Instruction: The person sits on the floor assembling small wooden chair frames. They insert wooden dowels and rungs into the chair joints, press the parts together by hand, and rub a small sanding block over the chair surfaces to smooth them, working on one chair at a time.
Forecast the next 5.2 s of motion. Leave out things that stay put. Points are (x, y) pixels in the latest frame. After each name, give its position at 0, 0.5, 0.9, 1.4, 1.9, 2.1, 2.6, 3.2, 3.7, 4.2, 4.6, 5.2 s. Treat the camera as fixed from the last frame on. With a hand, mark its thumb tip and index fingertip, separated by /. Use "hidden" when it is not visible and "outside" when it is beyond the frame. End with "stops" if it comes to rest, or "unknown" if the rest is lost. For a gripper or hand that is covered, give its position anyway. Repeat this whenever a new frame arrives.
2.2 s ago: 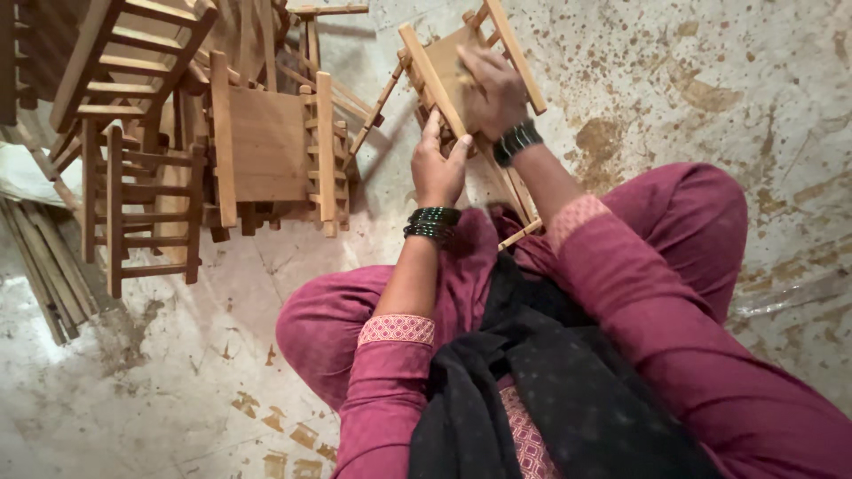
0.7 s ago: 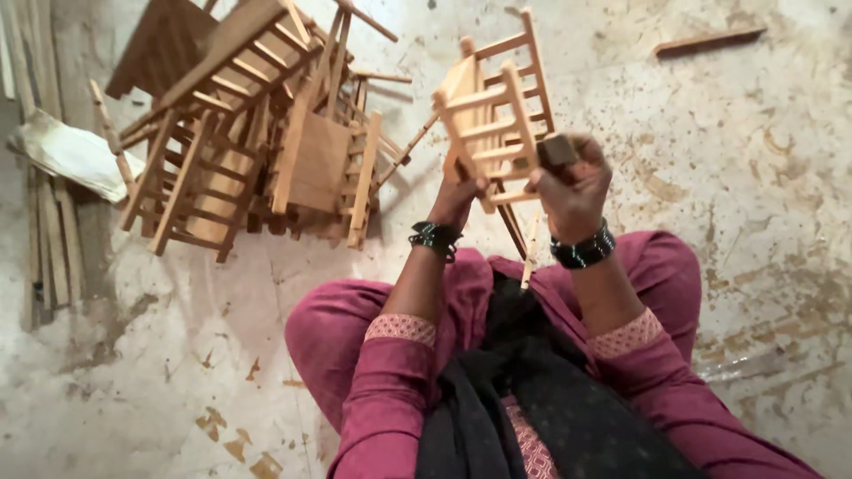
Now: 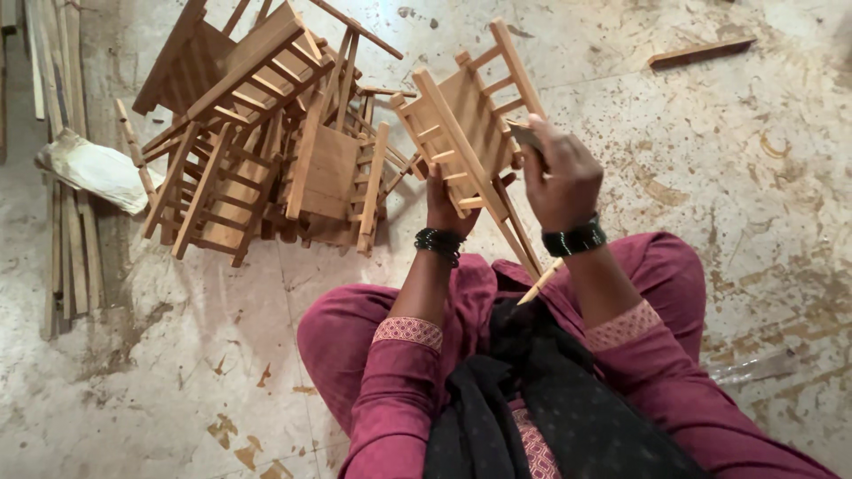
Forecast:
small wooden frame with slatted sides and T-shaped handle: (469, 126) (496, 131) (505, 144) (492, 146) (516, 160) (509, 166) (506, 174) (515, 158) (500, 157) (491, 169) (492, 168) (475, 147)
small dark sanding block: (524, 137) (518, 147) (513, 156) (506, 167) (494, 119) hidden hidden hidden (500, 155) (500, 153) (501, 151) (482, 161)
left hand: (430, 162)/(466, 147) (444, 163)/(485, 148) (448, 170)/(493, 167) (440, 174)/(478, 159) (454, 178)/(497, 169) (446, 176)/(492, 175) (446, 187)/(488, 191) (458, 169)/(504, 165) (449, 184)/(491, 176) (446, 186)/(477, 184) (447, 186)/(475, 181) (422, 177)/(460, 149)
right hand: (525, 143)/(533, 120) (498, 143)/(487, 118) (505, 156)/(494, 126) (531, 167)/(523, 139) (491, 132)/(493, 119) (477, 167)/(483, 150) (493, 197)/(465, 175) (514, 188)/(508, 149) (510, 209)/(492, 165) (492, 206)/(495, 150) (494, 202)/(494, 142) (833, 27)/outside

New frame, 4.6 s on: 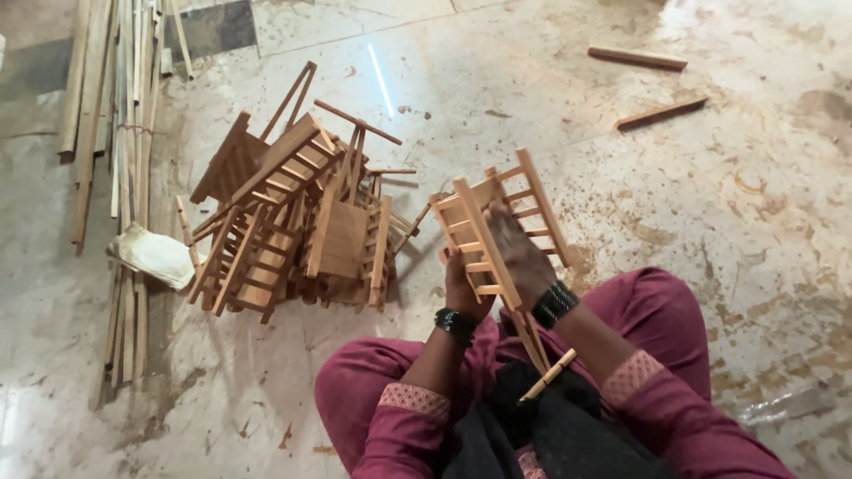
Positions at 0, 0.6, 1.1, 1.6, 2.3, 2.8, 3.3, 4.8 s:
small wooden frame with slatted sides and T-shaped handle: (490, 229) (470, 212) (493, 217) (463, 206) (477, 216) (490, 215) (486, 209) (522, 236)
small dark sanding block: (493, 213) (478, 223) (472, 219) (467, 214) hidden hidden hidden hidden
left hand: (452, 249)/(477, 242) (426, 240)/(459, 215) (455, 239)/(479, 229) (423, 243)/(459, 230) (443, 248)/(471, 234) (452, 247)/(479, 234) (447, 237)/(481, 228) (473, 245)/(509, 241)
right hand: (493, 257)/(485, 205) (711, 94)/(721, 4) (511, 273)/(502, 235) (476, 246)/(470, 212) (471, 249)/(465, 203) (490, 245)/(485, 215) (490, 257)/(477, 236) (497, 245)/(491, 224)

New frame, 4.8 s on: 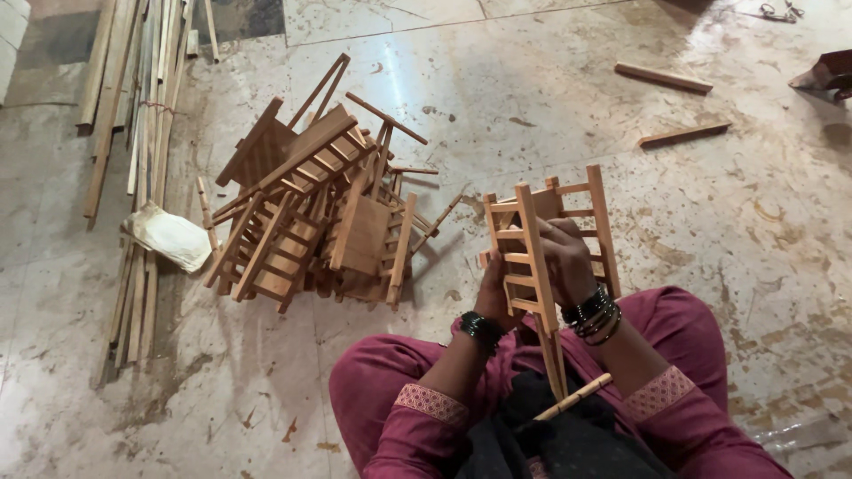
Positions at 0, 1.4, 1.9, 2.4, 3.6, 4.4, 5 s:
small wooden frame with slatted sides and T-shaped handle: (543, 246) (539, 249) (546, 253) (545, 254) (543, 252) (528, 233) (527, 230)
small dark sanding block: hidden hidden hidden hidden hidden (530, 229) (531, 253)
left hand: (493, 251)/(529, 250) (484, 257)/(520, 256) (495, 258)/(530, 257) (495, 257)/(528, 258) (493, 257)/(524, 256) (479, 246)/(516, 250) (475, 237)/(507, 241)
right hand: (522, 252)/(518, 231) (518, 240)/(512, 222) (511, 245)/(507, 216) (511, 249)/(511, 214) (515, 238)/(513, 218) (502, 251)/(496, 229) (509, 264)/(496, 250)

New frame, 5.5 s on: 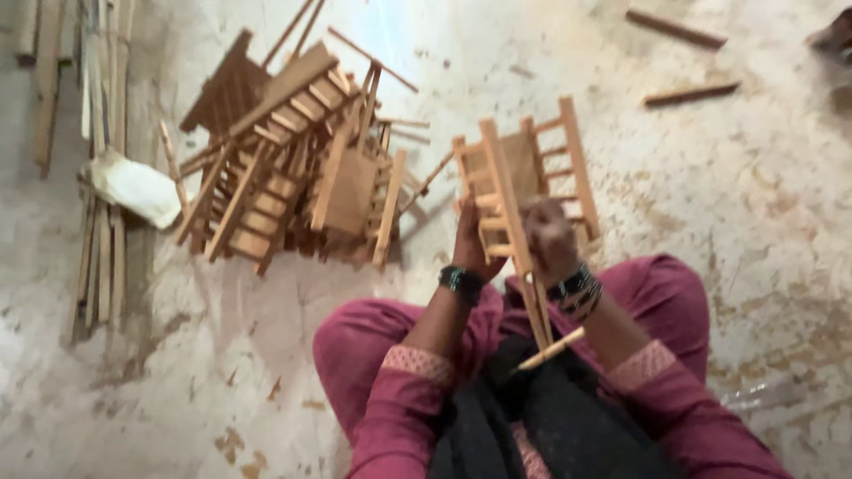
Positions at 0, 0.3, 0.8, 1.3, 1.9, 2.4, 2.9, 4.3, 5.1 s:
small wooden frame with slatted sides and T-shaped handle: (516, 180) (515, 182) (519, 179) (508, 178) (502, 174) (502, 172) (499, 163) (496, 174) (503, 182)
left hand: (465, 197)/(495, 195) (462, 198)/(501, 200) (467, 193)/(507, 185) (456, 193)/(500, 180) (455, 193)/(491, 185) (454, 194)/(489, 188) (445, 189)/(484, 178) (445, 193)/(485, 184) (460, 204)/(483, 192)
right hand: (509, 232)/(505, 219) (520, 234)/(514, 218) (550, 223)/(538, 212) (833, 270)/(816, 257) (517, 255)/(513, 233) (534, 238)/(528, 220) (530, 231)/(525, 207) (519, 241)/(520, 199) (505, 205)/(521, 162)

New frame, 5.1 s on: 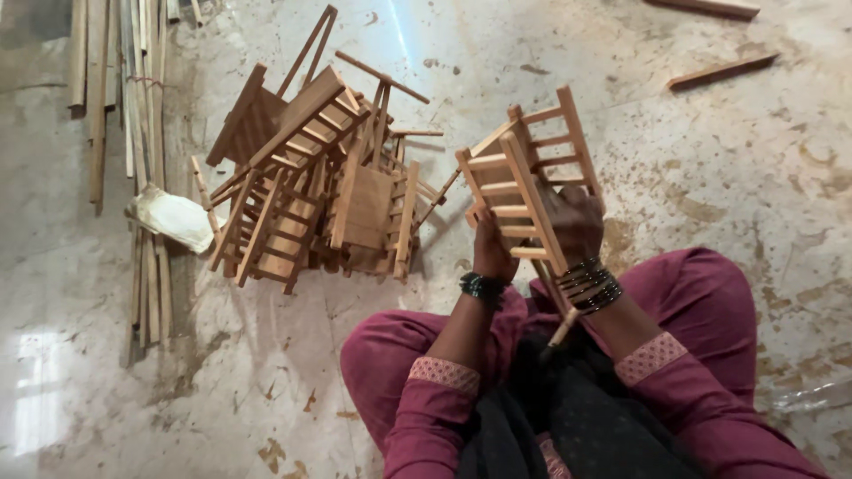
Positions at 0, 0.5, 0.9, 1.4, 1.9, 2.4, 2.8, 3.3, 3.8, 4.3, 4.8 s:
small wooden frame with slatted sides and T-shaped handle: (522, 184) (514, 183) (519, 192) (528, 188) (526, 192) (500, 174) (503, 174) stops
small dark sanding block: hidden hidden hidden hidden hidden (536, 166) (528, 158) (525, 175) (531, 178) (538, 182) (544, 185)
left hand: (479, 209)/(502, 195) (476, 210)/(506, 194) (482, 216)/(507, 207) (484, 217)/(513, 210) (497, 219)/(513, 204) (454, 220)/(484, 201) (480, 214)/(498, 197) (478, 215)/(499, 203) (478, 216)/(496, 203) (468, 215)/(488, 211) (475, 216)/(501, 203)
right hand: (524, 208)/(537, 164) (537, 177)/(537, 139) (520, 162)/(532, 137) (520, 158)/(532, 142) (514, 160)/(529, 143) (535, 162)/(538, 157) (519, 153)/(526, 149) (509, 164)/(520, 153) (514, 174)/(523, 166) (519, 191)/(529, 176) (526, 180)/(531, 171)

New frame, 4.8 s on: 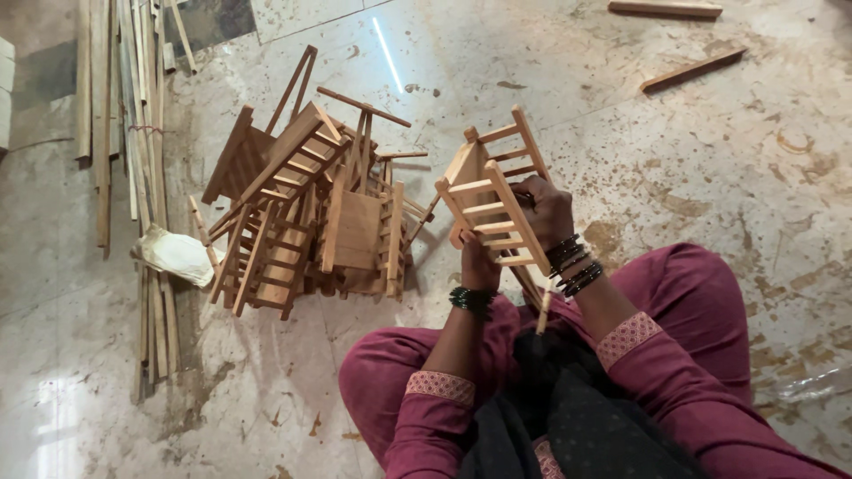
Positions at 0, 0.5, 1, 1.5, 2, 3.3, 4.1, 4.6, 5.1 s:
small wooden frame with slatted sides and T-shaped handle: (490, 193) (480, 187) (474, 180) (471, 185) (475, 186) (507, 193) (483, 207) (476, 211) (473, 212)
small dark sanding block: (523, 197) (516, 216) (519, 226) (519, 203) (509, 205) (538, 199) (602, 203) (543, 218) (545, 218)
left hand: (463, 230)/(488, 216) (446, 227)/(469, 212) (432, 230)/(461, 205) (430, 235)/(459, 217) (434, 239)/(463, 218) (475, 224)/(499, 224) (447, 230)/(466, 216) (456, 228)/(471, 222) (452, 219)/(470, 215)
right hand: (505, 194)/(510, 185) (495, 210)/(495, 198) (508, 227)/(511, 216) (516, 203)/(520, 203) (507, 196)/(511, 190) (518, 192)/(525, 181) (604, 197)/(609, 188) (551, 224)/(547, 204) (547, 227)/(543, 203)

